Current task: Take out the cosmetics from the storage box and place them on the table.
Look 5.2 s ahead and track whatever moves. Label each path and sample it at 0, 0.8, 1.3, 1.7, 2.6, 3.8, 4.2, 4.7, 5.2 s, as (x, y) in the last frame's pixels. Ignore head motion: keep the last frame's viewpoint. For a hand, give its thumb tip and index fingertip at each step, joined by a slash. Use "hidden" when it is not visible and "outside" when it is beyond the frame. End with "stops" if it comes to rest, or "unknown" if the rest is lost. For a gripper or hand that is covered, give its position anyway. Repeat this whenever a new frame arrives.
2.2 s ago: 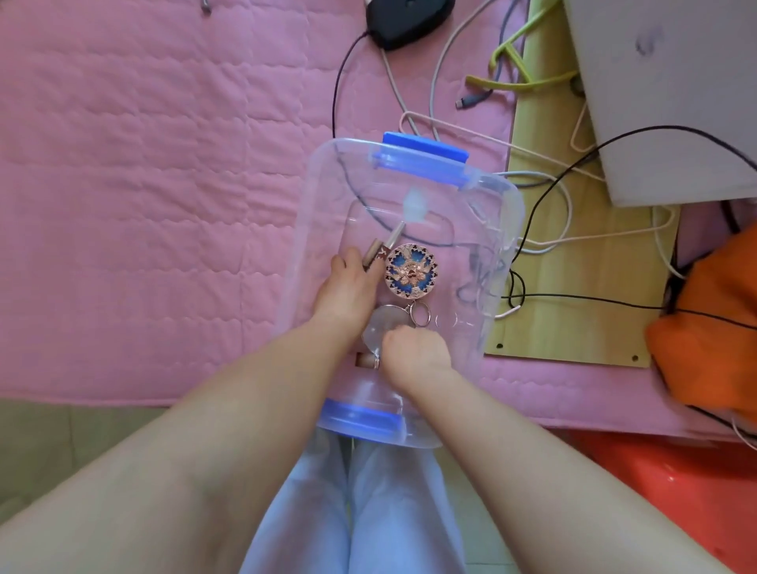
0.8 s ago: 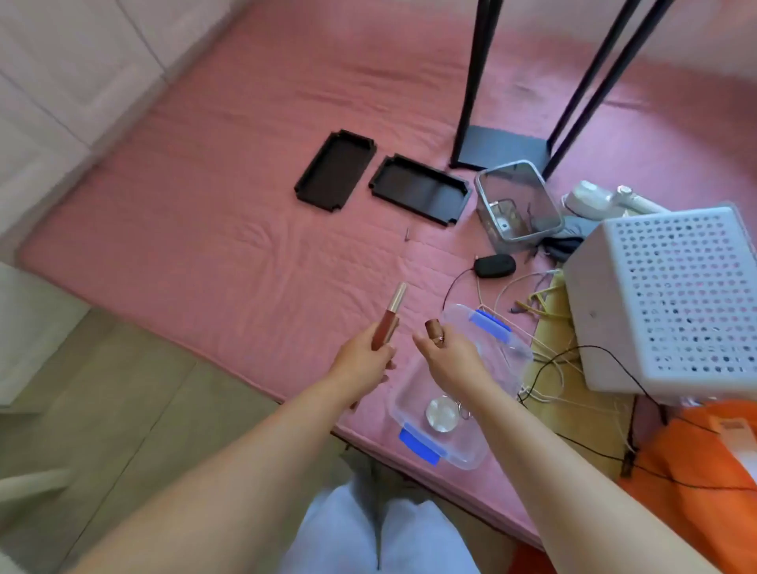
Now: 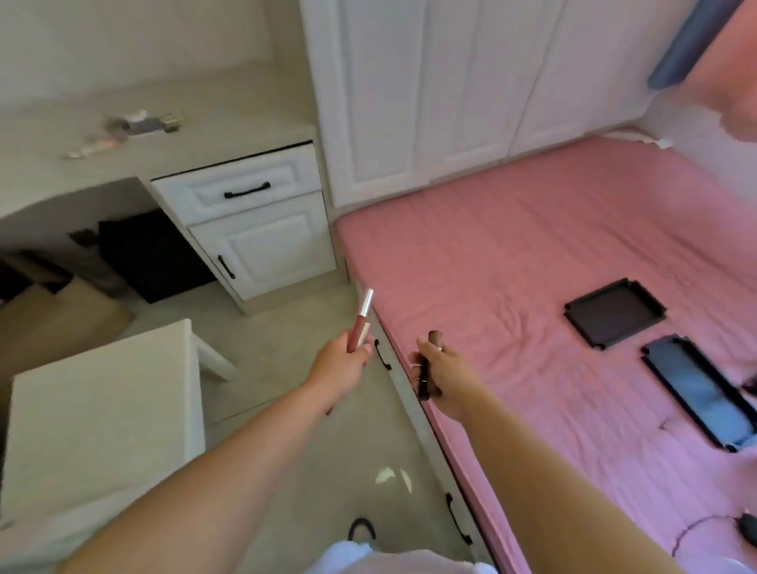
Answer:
red lip gloss and brown Colorkey pencil: (357, 331) (167, 199) (99, 152) (71, 131) (92, 145) (76, 147) (76, 147) hidden hidden
brown and black lipstick tubes: (429, 365) (242, 201) (182, 163) (146, 138) (139, 147) (135, 132) (135, 132) hidden hidden
left hand: (373, 344)/(380, 342) (185, 209)/(190, 206) (118, 159)/(127, 162) (69, 132)/(90, 148) (98, 154)/(106, 156) (143, 162)/(143, 143) (247, 146)/(254, 128) (328, 191)/(356, 176) (418, 298)/(457, 295)
right hand: (421, 343)/(420, 356) (225, 195)/(228, 197) (161, 153)/(171, 161) (128, 132)/(141, 143) (141, 158)/(135, 145) (169, 135)/(171, 117) (268, 145)/(278, 131) (337, 212)/(368, 205) (402, 352)/(440, 361)

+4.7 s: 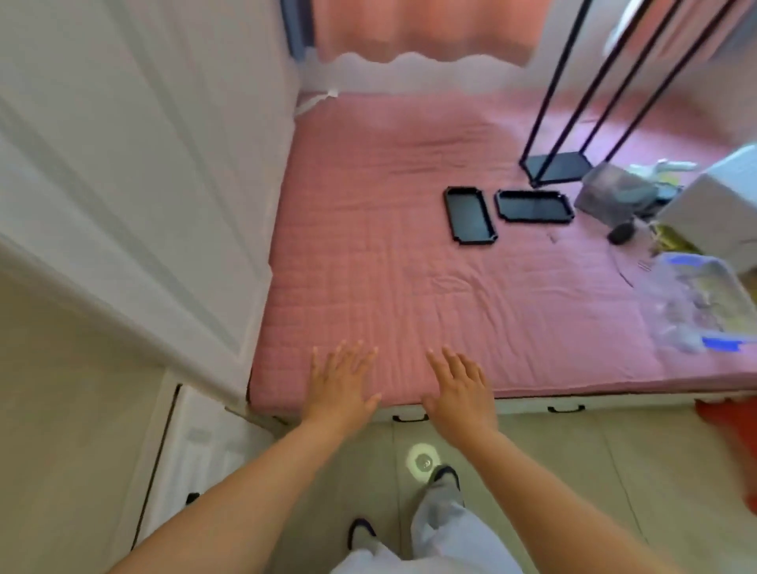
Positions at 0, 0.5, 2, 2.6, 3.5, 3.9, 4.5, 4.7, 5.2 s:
ornate blue and rose-gold compact: hidden (685, 314) (685, 314) (690, 312) (704, 297) outside (739, 319) (717, 378) outside
silver compact with key ring: hidden (690, 338) (690, 338) (690, 338) (713, 325) outside (722, 311) (678, 345) (494, 466)
left hand: (386, 384)/(378, 337) (612, 346)/(613, 310) (748, 289)/(745, 275) (683, 313)/(697, 307) (706, 306)/(702, 292) outside/(741, 253) (727, 337)/(680, 310) (693, 384)/(642, 358) (556, 543)/(495, 547)
right hand: (428, 386)/(435, 342) (649, 388)/(656, 357) outside/(752, 304) (704, 341)/(690, 330) (711, 321)/(716, 317) outside/(755, 287) (741, 322)/(702, 293) (696, 355)/(656, 326) (542, 468)/(509, 476)

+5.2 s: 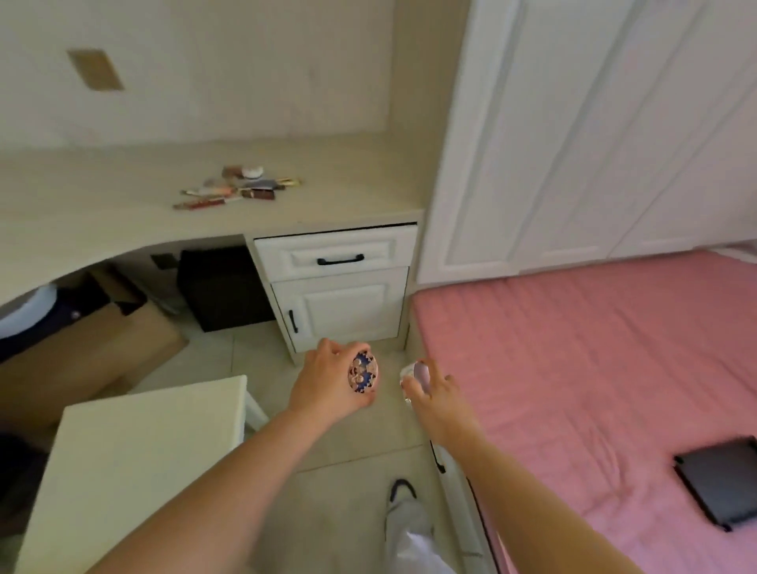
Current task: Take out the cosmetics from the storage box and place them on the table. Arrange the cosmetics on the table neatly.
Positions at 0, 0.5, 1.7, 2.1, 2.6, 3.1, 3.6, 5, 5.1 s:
ornate blue and rose-gold compact: (361, 372) (273, 245) (232, 203) stops
silver compact with key ring: (415, 380) (326, 240) (259, 194) (260, 196) (268, 192) (272, 147) (228, 131) (50, 97) (44, 97)
left hand: (377, 391)/(369, 343) (292, 253)/(269, 229) (240, 209)/(234, 194) (245, 209)/(235, 191) (263, 202)/(264, 182) (274, 161)/(272, 137) (243, 134)/(230, 119) (17, 66)/(25, 82) (6, 63)/(19, 83)
right hand: (424, 426)/(411, 382) (350, 288)/(325, 252) (251, 199)/(257, 184) (256, 201)/(258, 185) (261, 201)/(271, 175) (265, 155)/(281, 134) (226, 126)/(221, 132) (73, 93)/(62, 104) (72, 97)/(59, 105)

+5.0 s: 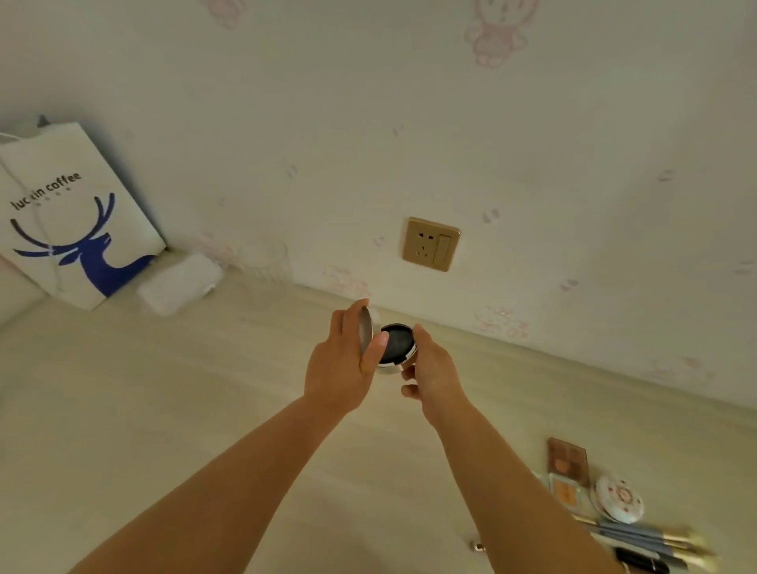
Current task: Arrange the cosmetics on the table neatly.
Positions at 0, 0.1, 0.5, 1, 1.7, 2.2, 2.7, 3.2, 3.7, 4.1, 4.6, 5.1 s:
ornate blue and rose-gold compact: outside outside outside outside outside outside outside outside outside outside (417, 472) (365, 448)
silver compact with key ring: (392, 342) (383, 337) (355, 340) (364, 329) (374, 318) stops
left hand: (389, 328)/(362, 297) (377, 322)/(353, 294) (341, 319)/(334, 307) (355, 322)/(352, 332) (367, 310)/(356, 310) (366, 311)/(352, 295) (386, 391)/(394, 386) (549, 569)/(554, 550) outside outside/(618, 569) (435, 512)/(427, 448) (377, 468)/(368, 413)
right hand: (417, 325)/(396, 339) (410, 324)/(390, 338) (382, 341)/(361, 345) (386, 329)/(386, 320) (364, 328)/(384, 321) (374, 331)/(400, 318) (408, 395)/(398, 389) outside outside outside (446, 471)/(422, 466) (368, 458)/(362, 424)

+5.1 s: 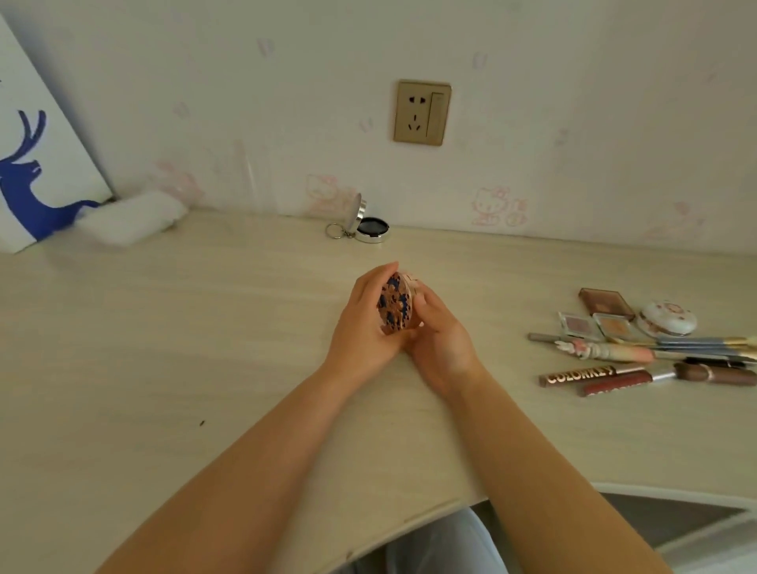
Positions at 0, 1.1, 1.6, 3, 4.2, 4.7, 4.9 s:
ornate blue and rose-gold compact: (397, 303) (403, 295) (410, 304) (402, 305) (406, 308) (428, 264) (424, 249)
left hand: (414, 329)/(394, 264) (431, 318)/(391, 265) (432, 333)/(406, 261) (402, 287)/(389, 273) (397, 321)/(390, 291) (419, 276)/(407, 248) (418, 257)/(406, 235)
right hand: (408, 297)/(389, 276) (418, 282)/(379, 286) (430, 273)/(380, 290) (415, 292)/(371, 292) (389, 324)/(421, 307) (419, 277)/(442, 264) (413, 258)/(439, 251)

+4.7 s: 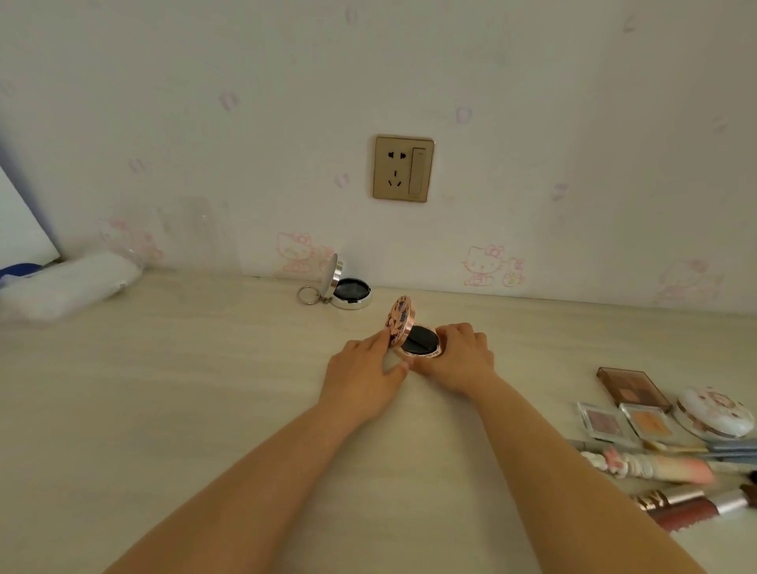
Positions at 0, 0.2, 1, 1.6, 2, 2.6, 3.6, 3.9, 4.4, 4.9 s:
ornate blue and rose-gold compact: (414, 336) (410, 317) (409, 299) stops
round white patterned compact: (714, 413) (714, 413) (714, 413) (707, 408) (702, 404) (677, 357) (415, 364) (413, 365) (413, 364) (421, 361)
left hand: (404, 353)/(390, 317) (402, 327)/(389, 300) (386, 325)/(380, 304) (618, 406)/(626, 397) (734, 426)/(694, 375) (733, 386)/(675, 328) (442, 389)/(423, 334) (442, 394)/(420, 340) (440, 391)/(419, 341) (446, 383)/(419, 337)
right hand: (403, 353)/(432, 334) (397, 328)/(428, 316) (418, 323)/(444, 297) (695, 406)/(671, 393) outside/(739, 415) (752, 387)/(724, 358) (430, 345)/(413, 334) (435, 347)/(413, 334) (437, 343)/(412, 338) (451, 340)/(419, 348)

